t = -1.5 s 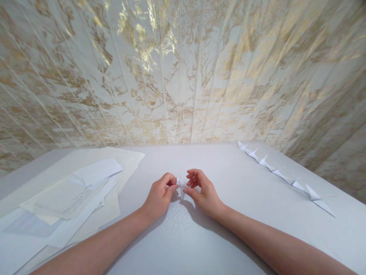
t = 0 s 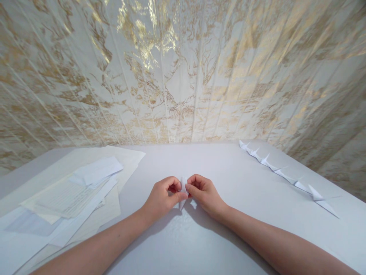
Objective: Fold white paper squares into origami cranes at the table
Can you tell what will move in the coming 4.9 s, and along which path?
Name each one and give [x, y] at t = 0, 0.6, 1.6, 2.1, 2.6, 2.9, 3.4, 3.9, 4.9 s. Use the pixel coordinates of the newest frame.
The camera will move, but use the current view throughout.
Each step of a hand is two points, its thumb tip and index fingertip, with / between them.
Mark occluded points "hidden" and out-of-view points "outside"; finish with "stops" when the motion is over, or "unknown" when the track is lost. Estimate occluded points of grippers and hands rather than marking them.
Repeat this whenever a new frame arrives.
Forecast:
partly folded white paper crane: [183, 195] [185, 192] [184, 195] [183, 192] [183, 204] [183, 205] [183, 204] [183, 204] [182, 193]
left hand: [186, 193]/[179, 193] [186, 192]/[181, 192] [177, 194]/[182, 200] [183, 192]/[176, 186] [179, 199]/[177, 197] [180, 199]/[174, 197] [180, 199]/[178, 201] [178, 198]/[178, 198] [181, 187]/[179, 184]
right hand: [184, 186]/[188, 188] [186, 184]/[189, 188] [191, 195]/[187, 199] [184, 189]/[191, 185] [189, 197]/[187, 196] [187, 196]/[181, 197] [187, 197]/[180, 192] [184, 200]/[187, 197] [186, 189]/[182, 187]

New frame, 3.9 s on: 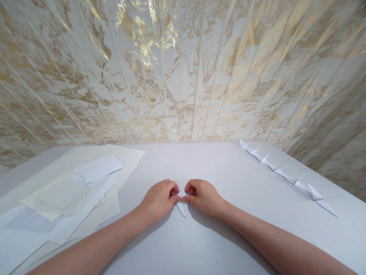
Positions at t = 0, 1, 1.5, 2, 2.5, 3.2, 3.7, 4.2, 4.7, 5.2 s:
partly folded white paper crane: [182, 202] [182, 192] [181, 194] [180, 198] [182, 199] [184, 207] [189, 200] [191, 200] [191, 200] [189, 189]
left hand: [177, 197]/[177, 197] [181, 186]/[178, 183] [181, 186]/[180, 185] [180, 187]/[180, 190] [184, 188]/[182, 192] [187, 196]/[181, 181] [180, 199]/[186, 196] [186, 200]/[193, 206] [185, 200]/[192, 194] [185, 190]/[186, 194]
right hand: [183, 199]/[186, 196] [186, 188]/[181, 186] [184, 188]/[181, 189] [186, 186]/[183, 185] [184, 186]/[184, 183] [184, 188]/[187, 187] [188, 186]/[191, 183] [191, 183]/[191, 185] [202, 201]/[195, 196] [193, 191]/[192, 195]

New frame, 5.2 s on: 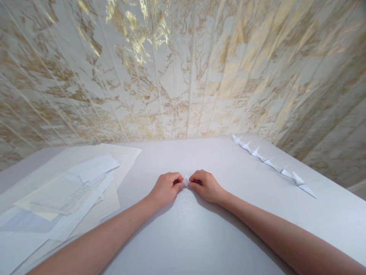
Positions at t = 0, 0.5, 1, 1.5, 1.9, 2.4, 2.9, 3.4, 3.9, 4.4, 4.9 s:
left hand: [183, 184]/[184, 187] [182, 186]/[182, 186] [182, 182]/[181, 186] [180, 183]/[180, 186] [183, 187]/[181, 185] [183, 186]/[184, 178] [184, 185]/[184, 180] [185, 184]/[182, 185] [185, 181]/[181, 180] [183, 180]/[180, 180] [187, 187]/[185, 181]
right hand: [190, 184]/[189, 188] [188, 182]/[190, 187] [190, 182]/[192, 187] [189, 184]/[191, 185] [190, 186]/[189, 181] [189, 184]/[189, 186] [188, 182]/[189, 179] [189, 183]/[188, 186] [188, 183]/[190, 185] [188, 179]/[188, 183] [184, 183]/[190, 181]

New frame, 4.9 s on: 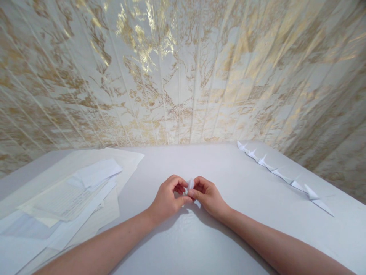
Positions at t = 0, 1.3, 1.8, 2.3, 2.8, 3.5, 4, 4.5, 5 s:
partly folded white paper crane: [190, 187] [190, 192] [190, 192] [190, 192] [190, 191] [187, 193] [185, 193] [189, 189] [188, 189]
left hand: [189, 197]/[188, 190] [181, 190]/[188, 197] [182, 190]/[187, 196] [181, 191]/[187, 197] [183, 194]/[186, 200] [191, 199]/[183, 200] [190, 195]/[176, 202] [188, 190]/[183, 190] [189, 191]/[186, 192]
right hand: [187, 192]/[192, 190] [198, 197]/[195, 201] [198, 197]/[194, 199] [197, 196]/[195, 198] [197, 195]/[195, 198] [189, 194]/[191, 196] [189, 196]/[187, 198] [190, 188]/[192, 191] [188, 192]/[191, 192]

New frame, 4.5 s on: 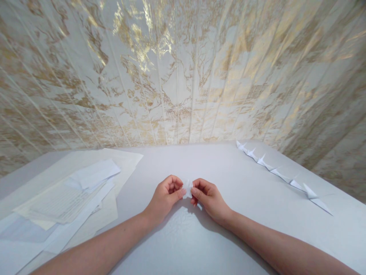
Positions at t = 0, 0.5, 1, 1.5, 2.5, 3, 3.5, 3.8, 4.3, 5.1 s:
partly folded white paper crane: [188, 189] [187, 190] [187, 188] [187, 196] [188, 191] [189, 188] [191, 188] [192, 191] [187, 182] [183, 179]
left hand: [187, 191]/[182, 191] [188, 191]/[185, 192] [190, 192]/[189, 193] [188, 198]/[180, 202] [188, 192]/[182, 202] [187, 189]/[187, 192] [185, 190]/[184, 193] [181, 189]/[184, 194] [184, 184]/[185, 179] [182, 176]/[179, 184]
right hand: [189, 189]/[191, 192] [187, 192]/[190, 193] [189, 190]/[191, 188] [191, 199]/[194, 200] [193, 183]/[194, 198] [194, 185]/[189, 190] [189, 193]/[187, 184] [189, 195]/[188, 183] [190, 178]/[188, 180] [185, 178]/[186, 181]

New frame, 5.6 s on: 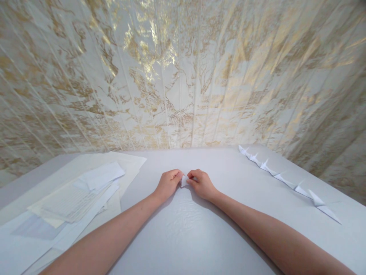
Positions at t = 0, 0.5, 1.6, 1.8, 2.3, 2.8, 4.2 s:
left hand: [183, 174]/[183, 183] [183, 178]/[187, 179] [186, 180]/[187, 181] [188, 181]/[183, 182] [188, 181]/[182, 181] [186, 183]/[184, 185] [185, 179]/[185, 180]

